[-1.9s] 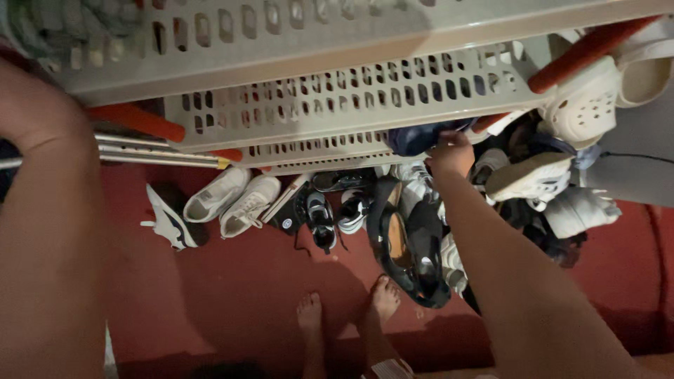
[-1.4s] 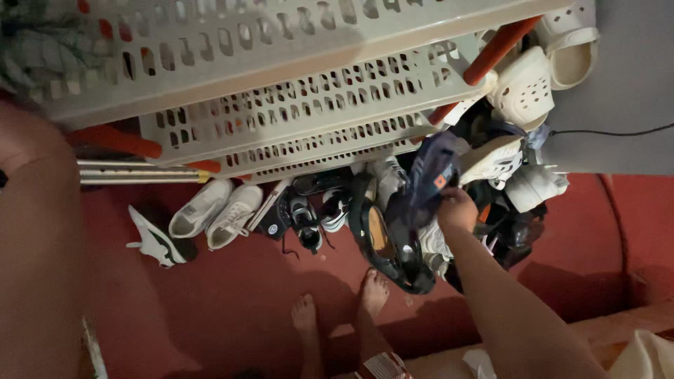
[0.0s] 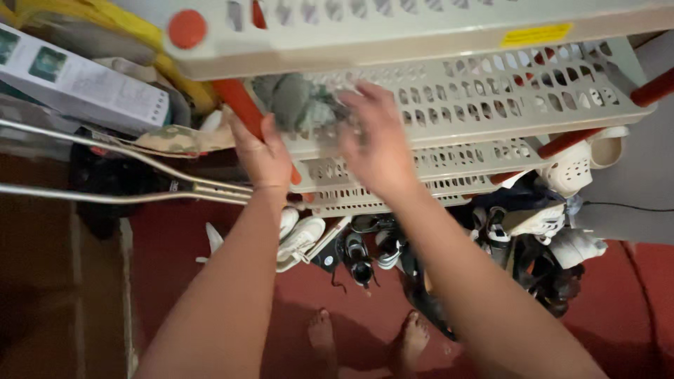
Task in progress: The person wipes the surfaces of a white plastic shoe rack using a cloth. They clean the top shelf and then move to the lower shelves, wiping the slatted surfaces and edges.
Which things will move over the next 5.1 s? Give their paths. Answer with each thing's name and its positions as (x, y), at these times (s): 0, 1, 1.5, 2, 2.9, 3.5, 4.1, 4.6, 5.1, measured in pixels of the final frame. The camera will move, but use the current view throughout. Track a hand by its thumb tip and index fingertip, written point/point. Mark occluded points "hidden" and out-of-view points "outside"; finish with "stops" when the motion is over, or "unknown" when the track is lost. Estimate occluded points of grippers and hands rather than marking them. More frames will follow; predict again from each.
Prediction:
green-grey cloth: (301, 103) hidden hidden (304, 111) (294, 91) (287, 79) (351, 113) hidden hidden
left hand: (269, 117)/(241, 103) (278, 110)/(256, 92) (271, 106)/(256, 92) (277, 109)/(259, 92) (273, 111)/(236, 83) (279, 114)/(248, 88) (274, 114)/(262, 98) (273, 111)/(262, 94) (276, 116)/(255, 90)
right hand: (350, 134)/(347, 101) (372, 66)/(382, 48) (328, 51)/(331, 34) (311, 129)/(305, 103) (293, 27)/(296, 8) (265, 84)/(266, 58) (355, 130)/(363, 105) (371, 62)/(380, 62) (344, 13)/outside

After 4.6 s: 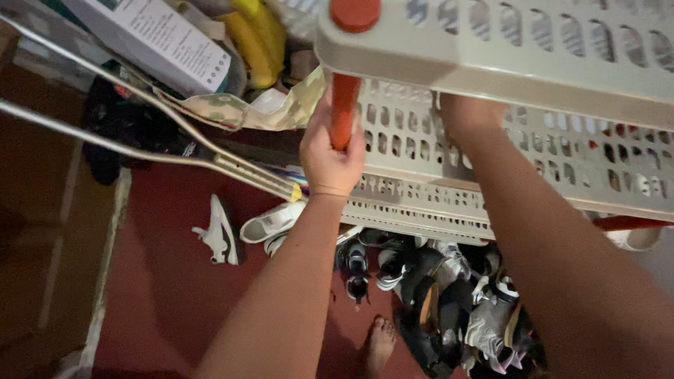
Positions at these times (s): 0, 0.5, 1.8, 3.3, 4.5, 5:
green-grey cloth: hidden hidden (476, 114) (487, 123) hidden (519, 95)
left hand: (356, 119)/(349, 98) (354, 124)/(343, 91) (352, 129)/(310, 118) (416, 175)/(441, 100) (414, 174)/(440, 95) (411, 172)/(436, 93)
right hand: (450, 85)/(457, 86) (437, 25)/(445, 11) (483, 120)/(510, 98) (499, 141)/(505, 114) (500, 32)/(503, 16) (538, 93)/(532, 72)

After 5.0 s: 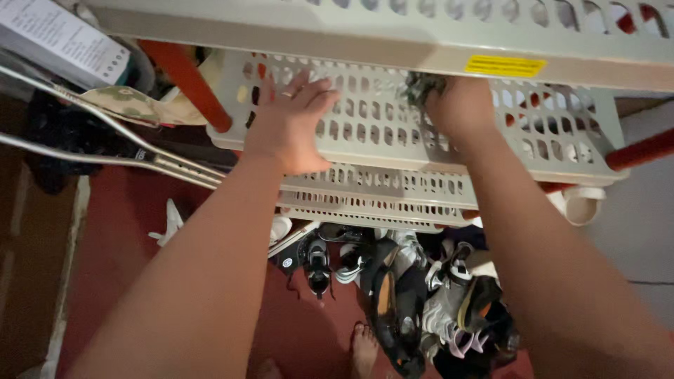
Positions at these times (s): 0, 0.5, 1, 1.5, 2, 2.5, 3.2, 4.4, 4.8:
green-grey cloth: (423, 88) (439, 149) (434, 99) (449, 113) (466, 130) (488, 152) hidden (510, 121) (523, 149)
right hand: (438, 86)/(432, 66) (451, 165)/(448, 140) (456, 85)/(458, 77) (450, 33)/(453, 26) (478, 85)/(479, 71) (502, 168)/(494, 153) (485, 68)/(490, 54) (534, 125)/(523, 115) (536, 166)/(535, 150)

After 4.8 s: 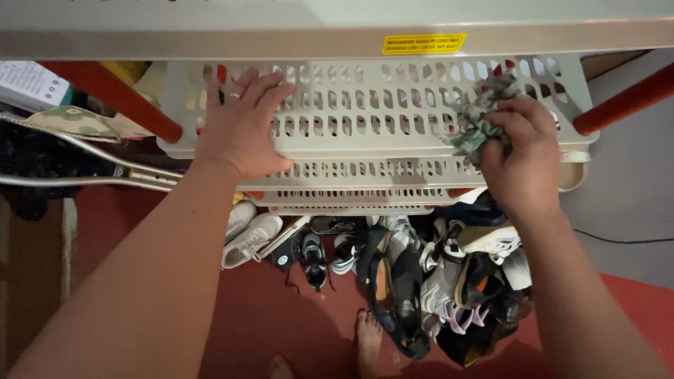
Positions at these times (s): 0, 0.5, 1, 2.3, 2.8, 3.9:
green-grey cloth: (481, 123) hidden hidden (526, 110) (494, 95) (503, 94)
right hand: (497, 139)/(493, 123) (490, 60)/(496, 33) (467, 14)/outside (523, 138)/(527, 116) (516, 73)/(524, 57) (526, 89)/(529, 87)

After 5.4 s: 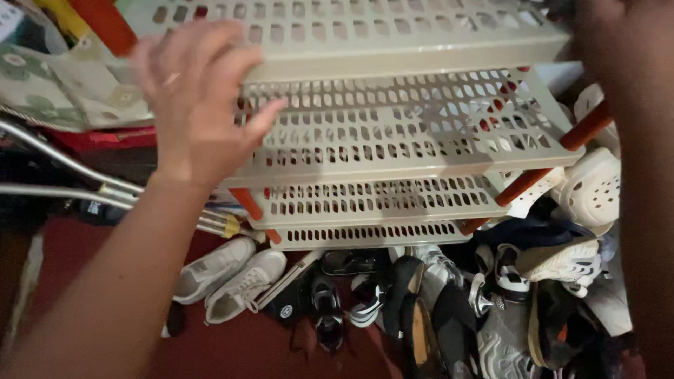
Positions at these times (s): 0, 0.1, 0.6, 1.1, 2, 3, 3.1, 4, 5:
green-grey cloth: (558, 13) (560, 10) outside (414, 145) (392, 135) (240, 139) (247, 131) (218, 63) (259, 148)
left hand: (266, 109)/(241, 70) (216, 113)/(162, 89) (196, 106)/(205, 110) (197, 107)/(207, 114) (183, 99)/(189, 103) (196, 135)/(189, 117) (196, 134)/(191, 116) (219, 129)/(207, 131) (234, 134)/(231, 139)
right hand: outside/(583, 10) outside/(593, 9) (598, 1)/outside (413, 160)/(418, 134) (383, 140)/(396, 126) (239, 165)/(233, 144) (245, 150)/(244, 130) (231, 75)/(234, 44) (262, 162)/(251, 135)

